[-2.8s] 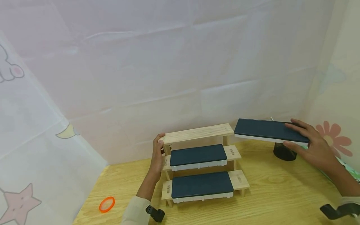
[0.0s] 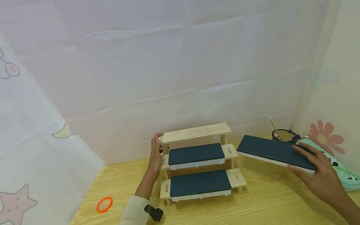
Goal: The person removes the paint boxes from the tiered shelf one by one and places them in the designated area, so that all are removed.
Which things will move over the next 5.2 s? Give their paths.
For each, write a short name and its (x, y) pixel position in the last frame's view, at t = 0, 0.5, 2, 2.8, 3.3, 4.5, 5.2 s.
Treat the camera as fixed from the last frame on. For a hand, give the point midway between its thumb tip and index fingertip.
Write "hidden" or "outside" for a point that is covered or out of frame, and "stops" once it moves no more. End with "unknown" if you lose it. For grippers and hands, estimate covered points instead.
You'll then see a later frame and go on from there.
white paint box with dark blue lid: (275, 152) (272, 156) (263, 149) (260, 144) (256, 148) (254, 151) (254, 151)
right hand: (287, 157) (280, 160) (270, 152) (267, 147) (262, 149) (260, 155) (261, 155)

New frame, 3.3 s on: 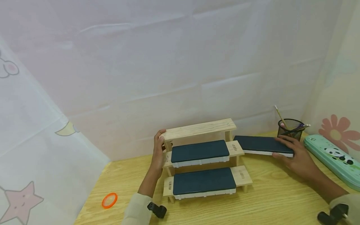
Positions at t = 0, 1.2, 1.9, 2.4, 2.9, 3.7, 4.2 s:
left hand: (159, 135) (159, 134) (159, 134) (159, 134) (159, 134) (157, 142) (162, 155)
right hand: (270, 147) (267, 152) (268, 153) (268, 153) (269, 154) (265, 152) (262, 146)

